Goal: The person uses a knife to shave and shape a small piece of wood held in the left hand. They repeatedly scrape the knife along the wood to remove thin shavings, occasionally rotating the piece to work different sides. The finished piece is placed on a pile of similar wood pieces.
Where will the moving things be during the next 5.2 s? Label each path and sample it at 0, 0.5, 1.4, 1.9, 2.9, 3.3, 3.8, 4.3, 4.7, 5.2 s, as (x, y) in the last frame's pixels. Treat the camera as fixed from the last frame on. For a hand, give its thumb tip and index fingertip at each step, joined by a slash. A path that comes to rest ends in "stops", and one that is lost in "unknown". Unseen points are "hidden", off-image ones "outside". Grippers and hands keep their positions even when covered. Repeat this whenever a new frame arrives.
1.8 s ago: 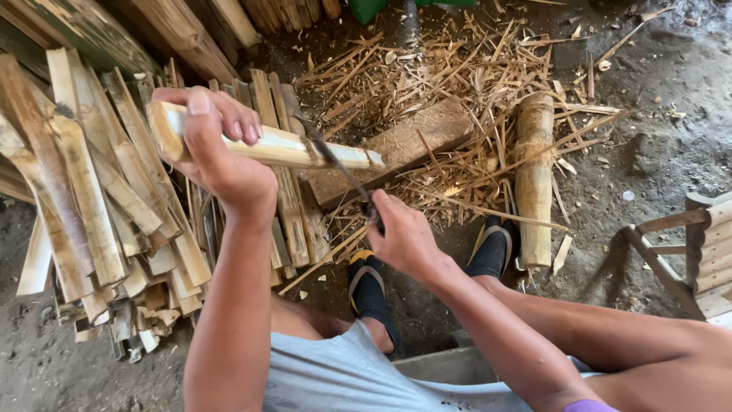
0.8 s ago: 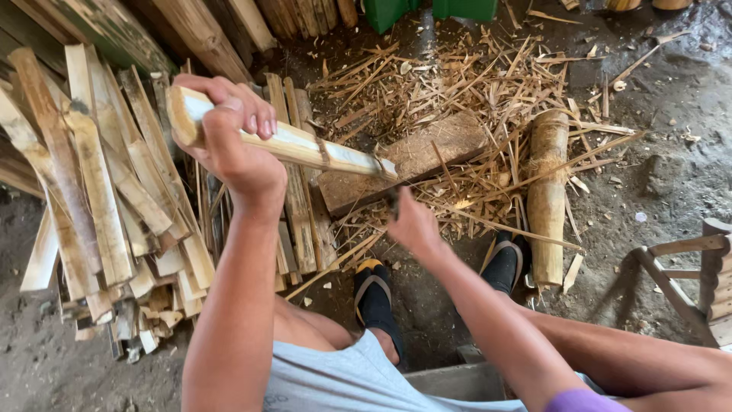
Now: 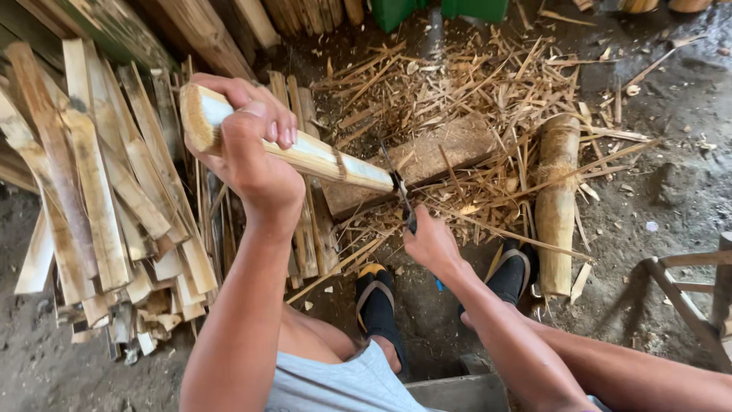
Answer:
long knife with blue handle end: (400, 189) (354, 172) (396, 183) (410, 186) (361, 181) (382, 182) (395, 183) (410, 188) (382, 190) (392, 180)
split bamboo slat: (300, 152) (298, 145) (284, 131) (288, 124) (292, 157) (294, 152) (286, 143) (283, 147) (288, 149) (275, 144)
left hand: (252, 108)/(252, 112) (247, 104)/(245, 102) (222, 78)/(219, 77) (208, 81)/(207, 74) (242, 123)/(253, 135) (242, 100)/(255, 113) (220, 82)/(228, 95) (193, 78)/(207, 86) (218, 102)/(242, 128) (204, 93)/(227, 111)
right hand: (408, 231)/(418, 220) (381, 230)/(390, 212) (399, 219)/(410, 195) (418, 227)/(426, 210) (376, 235)/(389, 214) (387, 228)/(401, 212) (404, 222)/(405, 210) (414, 220)/(423, 203) (391, 227)/(399, 217) (402, 230)/(409, 216)

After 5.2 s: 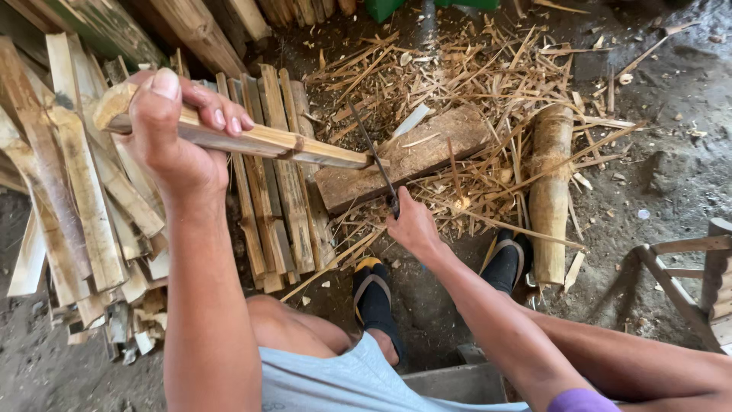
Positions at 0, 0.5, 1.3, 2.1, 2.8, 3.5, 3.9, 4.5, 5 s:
long knife with blue handle end: (382, 172) (399, 181) (385, 175) (374, 186) (394, 189) (376, 167) (377, 182) (383, 175) (400, 181)
split bamboo slat: (254, 140) (254, 147) (249, 139) (259, 144) (249, 141) (289, 118) (269, 117) (253, 119) (258, 125)
left hand: (173, 89)/(201, 108) (165, 77)/(178, 101) (158, 78)/(180, 100) (185, 76)/(196, 93) (142, 69)/(150, 76) (264, 70)/(213, 54) (236, 80)/(197, 78) (217, 72)/(181, 72) (225, 75)/(183, 68)
right hand: (394, 222)/(400, 208) (405, 212)/(411, 200) (391, 218)/(396, 205) (379, 211)/(387, 197) (407, 227)/(412, 213) (381, 212)/(392, 201) (379, 216)/(388, 205) (392, 219)/(396, 206) (411, 217)/(415, 201)

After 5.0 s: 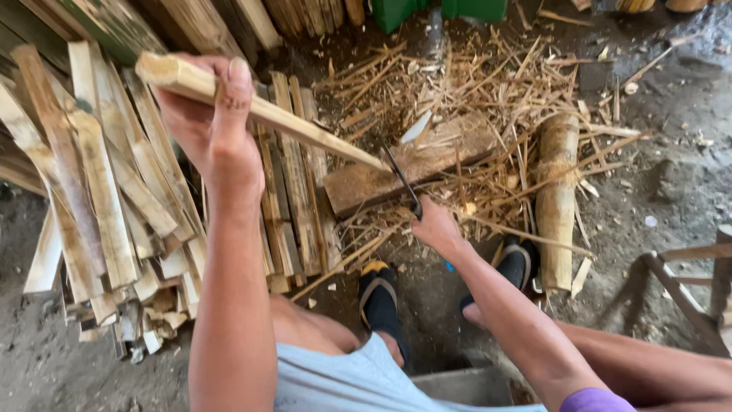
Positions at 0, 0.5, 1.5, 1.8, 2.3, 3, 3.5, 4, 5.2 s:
long knife with blue handle end: (404, 181) (401, 179) (389, 168) (388, 159) (391, 166) (369, 163) (363, 157) (384, 176) (385, 173)
split bamboo slat: (272, 116) (279, 100) (304, 113) (320, 122) (293, 114) (292, 102) (285, 99) (282, 106) (296, 93)
left hand: (244, 66)/(204, 57) (253, 66)/(221, 52) (281, 76)/(245, 60) (297, 87)/(259, 71) (259, 68)/(219, 57) (255, 62)/(215, 47) (241, 57)/(187, 44) (230, 57)/(183, 46) (274, 58)/(264, 61)
right hand: (413, 216)/(418, 200) (410, 222)/(414, 210) (407, 225)/(412, 217) (386, 212)/(398, 200) (396, 213)/(404, 201) (391, 218)/(398, 207) (384, 219)/(395, 210) (393, 216)/(400, 202) (400, 219)/(405, 210)

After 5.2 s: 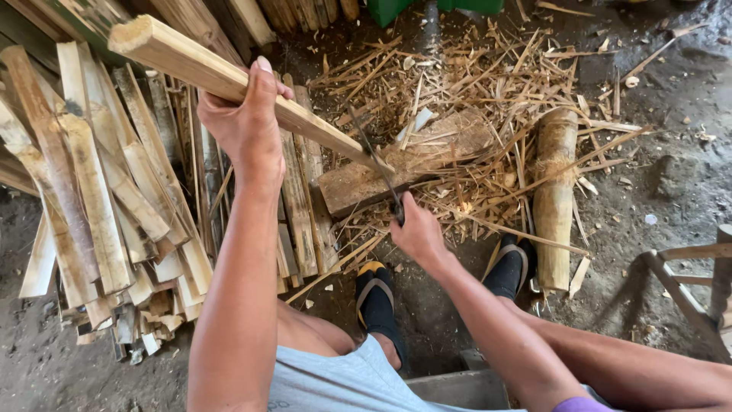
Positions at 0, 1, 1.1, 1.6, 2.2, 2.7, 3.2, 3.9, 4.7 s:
long knife with blue handle end: (384, 175) (407, 207) outside outside outside outside (444, 256) (449, 300) (420, 217)
split bamboo slat: (269, 105) (221, 101) (217, 107) (259, 172) outside stops
split bamboo slat: hidden hidden hidden hidden hidden hidden (324, 191) (356, 223) (383, 189)
left hand: (265, 63)/(256, 65) (192, 28)/(143, 45) (206, 53)/(146, 47) (292, 175)/(282, 180) (233, 199)/(213, 190) (358, 242)/(344, 233) (349, 257)/(332, 248) (328, 301)/(300, 280) (390, 262)/(398, 262)
right hand: (401, 221)/(406, 212) (419, 213)/(412, 188) (410, 221)/(405, 177) (440, 392)/(424, 369) outside (390, 250)/(388, 245) (427, 272)/(456, 252) (415, 254)/(423, 255) (408, 248)/(428, 232)

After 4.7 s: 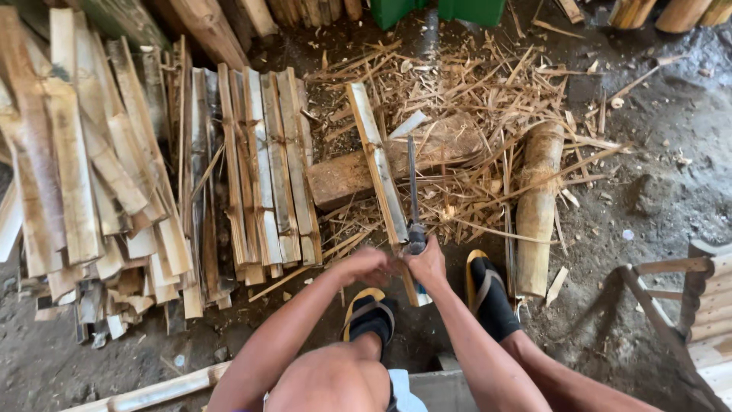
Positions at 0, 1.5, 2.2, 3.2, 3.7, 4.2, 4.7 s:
split bamboo slat: (385, 192) (377, 191) (366, 193) (394, 223) (395, 215) (380, 212) (380, 211)
left hand: (382, 263)/(390, 265) (329, 163)/(325, 153) (333, 179)/(323, 172) (364, 250)/(356, 234) (370, 246)/(361, 231) (345, 214)/(337, 204) (369, 205)/(350, 190)
right hand: (401, 251)/(422, 239) (427, 264)/(436, 233) (430, 253)/(438, 236) (427, 285)/(442, 267) (427, 294)/(445, 273) (420, 270)/(437, 258) (420, 251)/(439, 241)

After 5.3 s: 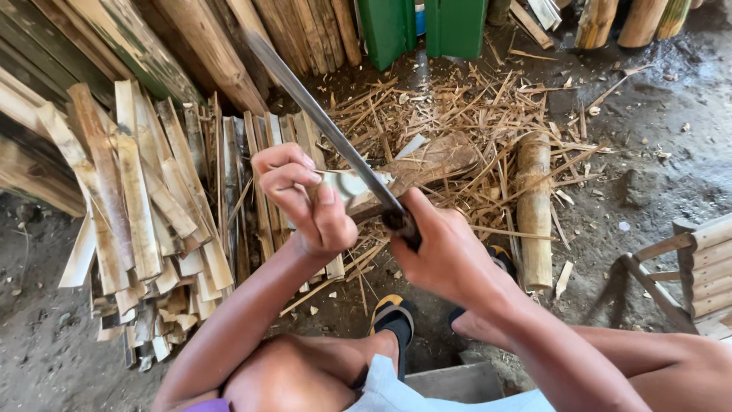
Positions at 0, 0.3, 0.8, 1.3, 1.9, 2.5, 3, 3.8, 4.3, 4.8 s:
long knife with blue handle end: (357, 164) (364, 173) (363, 171) (386, 188) (377, 188) (340, 180) (333, 174) (403, 203) (413, 204) (452, 198)
split bamboo slat: (350, 187) (341, 185) (337, 182) (330, 180) (314, 175) (305, 159) (297, 150) (317, 135) (342, 164) (335, 166)
thin pale bamboo sliver: hidden hidden hidden hidden hidden hidden hidden (369, 143) (395, 164) (483, 143)
left hand: (326, 186)/(310, 175) (323, 178)/(304, 174) (308, 185)/(288, 180) (294, 179)/(274, 169) (256, 168)/(253, 153) (244, 142)/(243, 136) (236, 137)/(240, 128) (254, 88)/(259, 82) (305, 143)/(296, 128) (292, 146)/(281, 135)
right hand: (403, 243)/(411, 224) (390, 222)/(399, 202) (385, 214)/(394, 198) (392, 212)/(404, 190) (395, 232)/(398, 213) (368, 227)/(377, 212) (366, 230)/(375, 205) (418, 232)/(421, 223) (426, 239)/(430, 230) (446, 232)/(453, 227)

